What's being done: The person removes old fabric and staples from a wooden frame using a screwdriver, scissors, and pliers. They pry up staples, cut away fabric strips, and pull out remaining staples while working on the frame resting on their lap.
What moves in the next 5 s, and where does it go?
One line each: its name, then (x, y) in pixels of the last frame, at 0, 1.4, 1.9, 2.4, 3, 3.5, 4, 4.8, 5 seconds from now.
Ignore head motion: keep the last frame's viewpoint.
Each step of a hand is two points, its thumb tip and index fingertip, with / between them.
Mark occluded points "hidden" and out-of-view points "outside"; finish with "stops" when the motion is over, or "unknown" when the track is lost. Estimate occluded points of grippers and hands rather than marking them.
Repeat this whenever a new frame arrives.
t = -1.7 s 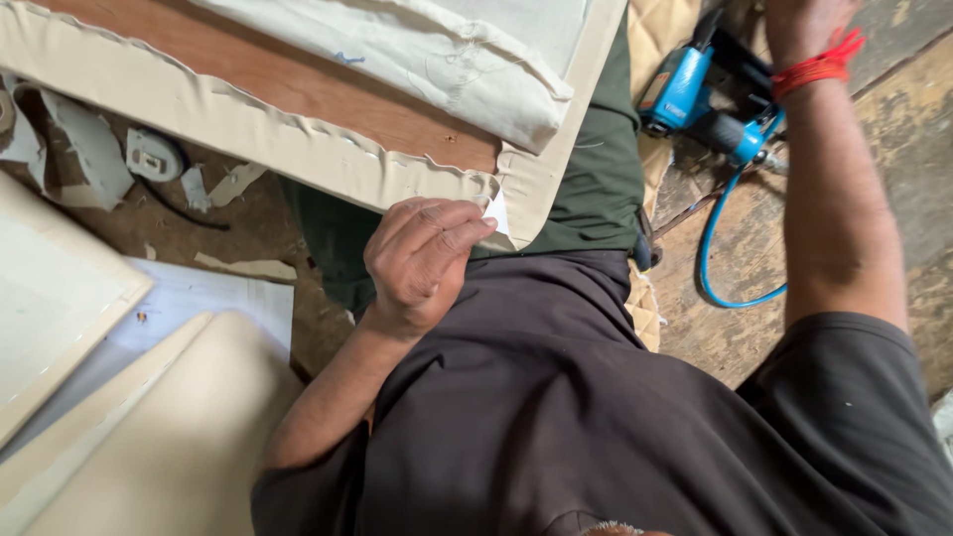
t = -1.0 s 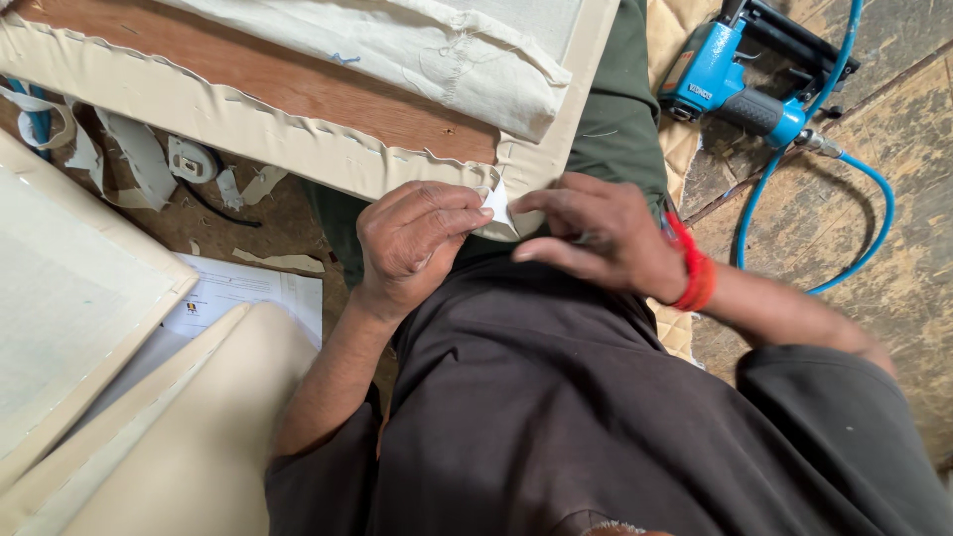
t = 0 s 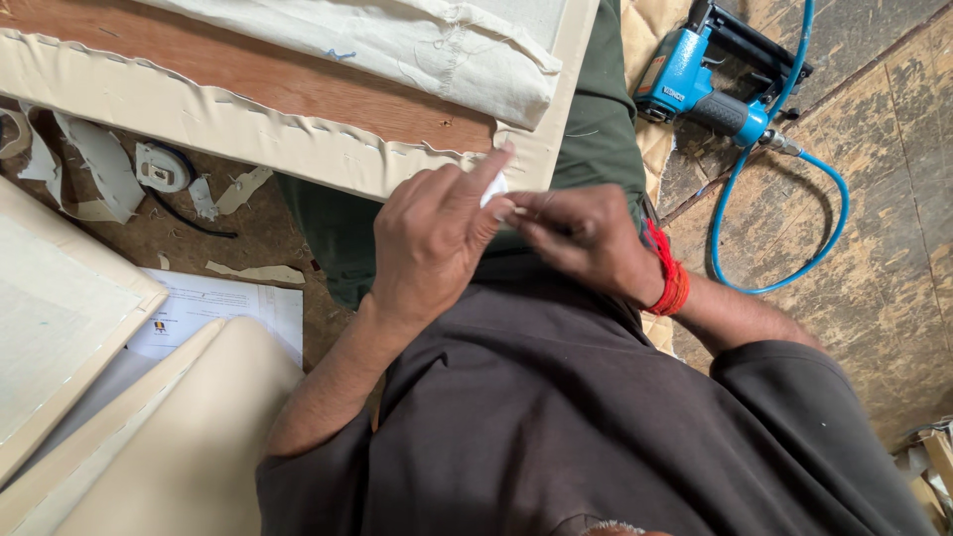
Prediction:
wooden frame panel with cream upholstery: (343, 67) (364, 24) (337, 49) (342, 70) (356, 53) (355, 59) (359, 81) stops
large brass-handled scissors: hidden hidden hidden hidden (648, 241) (659, 231) (637, 225) (642, 236) (633, 235)
left hand: (511, 206)/(499, 157) (512, 197)/(494, 192) (497, 197)/(461, 196) (535, 212)/(476, 215) (494, 182)/(474, 206) (509, 188)/(488, 207) (501, 199)/(484, 222) (496, 209)/(479, 221) (497, 207)/(479, 222)

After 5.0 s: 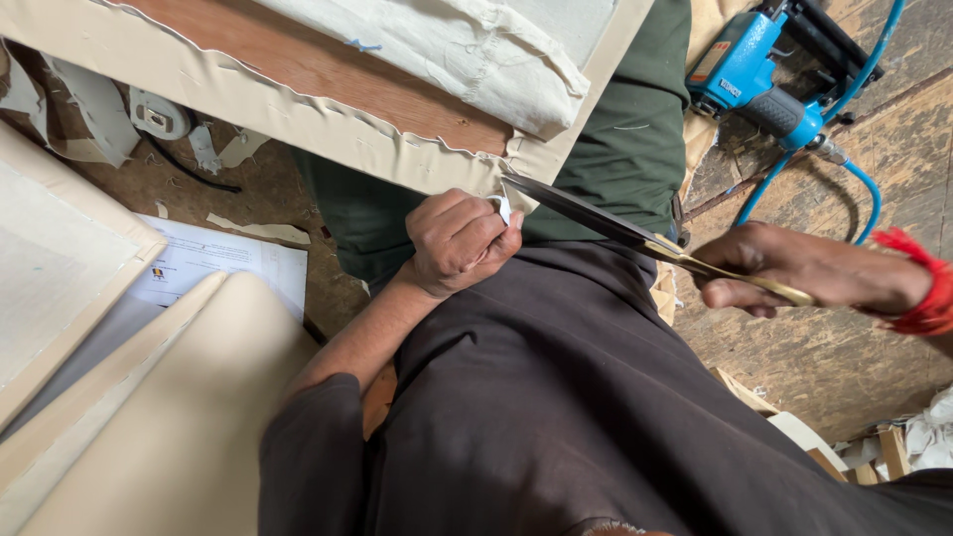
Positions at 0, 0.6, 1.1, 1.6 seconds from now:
wooden frame panel with cream upholstery: (384, 60) (413, 73) (416, 68) (421, 72)
large brass-handled scissors: (661, 247) (583, 205) (652, 250) (646, 231)
right hand: (715, 299)/(738, 307) (618, 274)/(647, 243) (699, 302)/(733, 298) (680, 298)/(719, 279)

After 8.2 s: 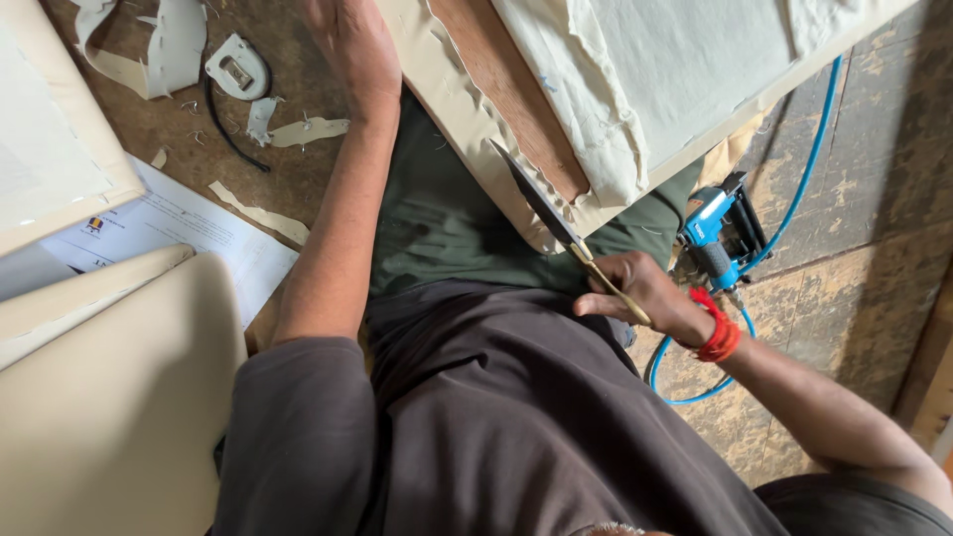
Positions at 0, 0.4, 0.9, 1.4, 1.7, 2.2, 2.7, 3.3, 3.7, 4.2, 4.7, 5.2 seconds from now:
wooden frame panel with cream upholstery: (625, 67) (626, 63) (626, 58) (627, 45) (630, 39) (637, 13) (644, 1) (615, 53) (628, 32) (635, 13) outside outside
large brass-handled scissors: (575, 246) (568, 250) (587, 256) (563, 232) (578, 228) (535, 168) (587, 218) (590, 233) (579, 224) (557, 193) (539, 171) (533, 158)
right hand: (585, 316)/(622, 305) (576, 314)/(606, 308) (630, 311)/(635, 326) (570, 299)/(607, 294) (620, 290)/(628, 294) (549, 235)/(573, 247) (630, 277)/(617, 284) (624, 296)/(630, 290) (596, 287)/(618, 288) (582, 257)/(609, 256) (583, 239)/(598, 243) (576, 217)/(579, 228)

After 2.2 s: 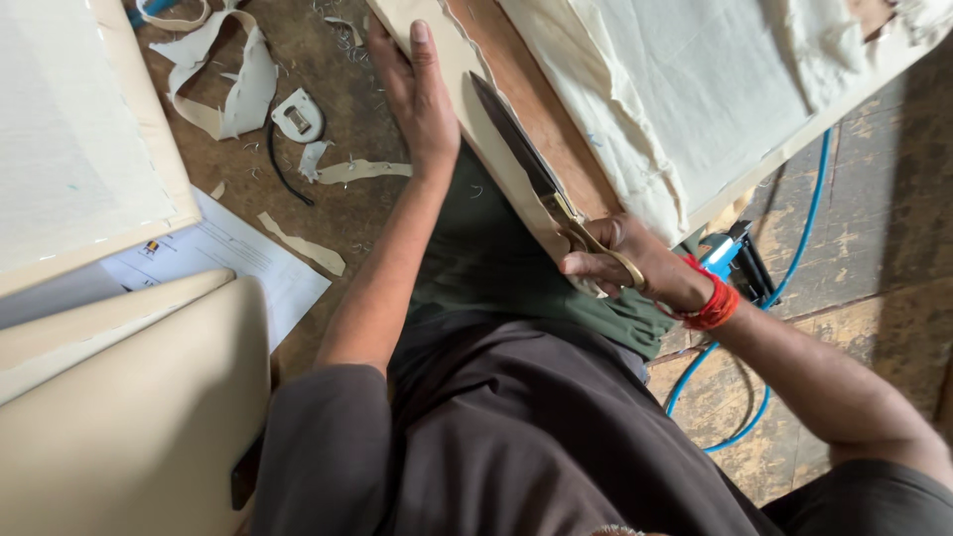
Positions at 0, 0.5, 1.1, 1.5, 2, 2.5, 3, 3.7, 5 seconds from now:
wooden frame panel with cream upholstery: (655, 82) (660, 72) (633, 113) (646, 96) (655, 82) (670, 69) (657, 58) (662, 48) (674, 44)
large brass-handled scissors: (560, 208) (607, 256) (608, 270) (597, 262) (579, 232) (565, 212) (561, 200) (555, 188) (571, 152)
left hand: (419, 42)/(391, 1) outside (322, 54)/(333, 32) (333, 39)/(349, 26) (328, 42)/outside (340, 62)/outside (336, 53)/(386, 3) (340, 63)/outside (362, 44)/outside
right hand: (572, 270)/(591, 282) (647, 312)/(632, 319) (640, 330)/(643, 327) (613, 321)/(633, 324) (602, 292)/(625, 293) (605, 274)/(616, 280) (601, 253)/(599, 265) (612, 238)/(607, 262) (609, 199)/(625, 218)

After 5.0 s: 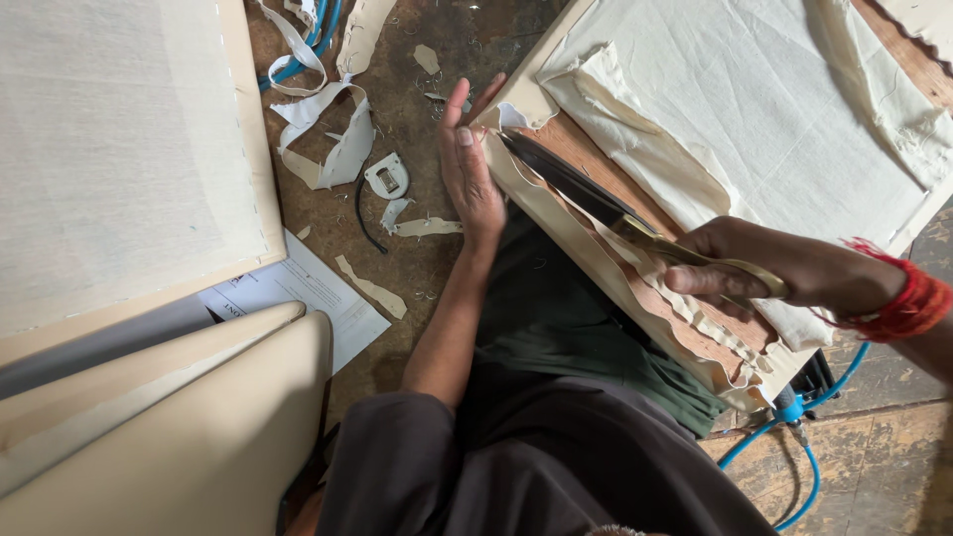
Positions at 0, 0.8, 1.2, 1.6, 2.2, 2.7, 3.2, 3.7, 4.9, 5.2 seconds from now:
wooden frame panel with cream upholstery: (737, 149) (731, 147) (741, 157) (769, 176) (792, 183) (775, 158) (747, 147) (742, 133) (647, 171) (652, 174)
large brass-handled scissors: (633, 231) (629, 223) (654, 260) (700, 291) (710, 309) (661, 274) (621, 253) (603, 227) hidden hidden
left hand: (461, 132)/(462, 82) (459, 135)/(457, 80) (478, 131)/(461, 76) (542, 197)/(561, 176) (551, 194)/(538, 177) (497, 139)/(483, 129) (473, 142)/(468, 136) (463, 145)/(457, 136) (454, 205)/(425, 164) (492, 197)/(463, 156)
right hand: (667, 279)/(682, 295) (651, 278)/(695, 293) (670, 333)/(707, 316) (708, 353)/(723, 321) (724, 379)/(719, 353) (710, 325)/(676, 321) (664, 296)/(674, 331) (641, 270)/(634, 296) unknown

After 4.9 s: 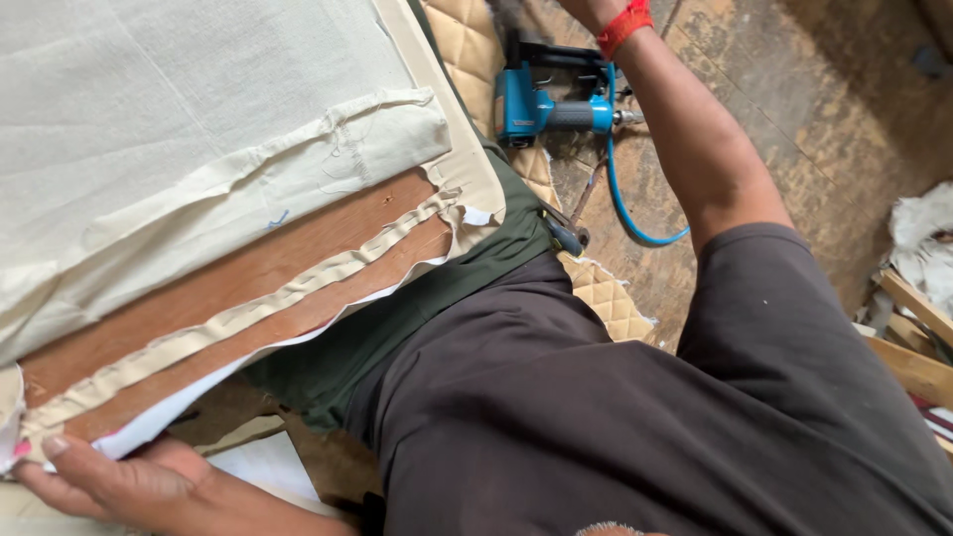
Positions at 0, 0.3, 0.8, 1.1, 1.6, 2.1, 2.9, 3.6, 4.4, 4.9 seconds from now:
wooden frame panel with cream upholstery: (209, 156) (200, 164) (249, 134) (291, 103) (142, 169) (115, 154) (80, 171) (73, 180) (107, 152) (102, 155)
black and yellow screwdriver: (561, 231) (561, 231) (562, 194) (574, 213) (593, 241) (220, 411) (180, 404) (159, 400) (153, 406) (145, 410)
left hand: (51, 445)/outside (17, 436)/outside (109, 388)/(32, 386) (158, 319)/(114, 312) (106, 391)/(0, 377) (109, 381)/(27, 352) (127, 370)/(9, 350) (124, 364)/(9, 357) (131, 334)/(21, 345) (127, 336)/(23, 351)

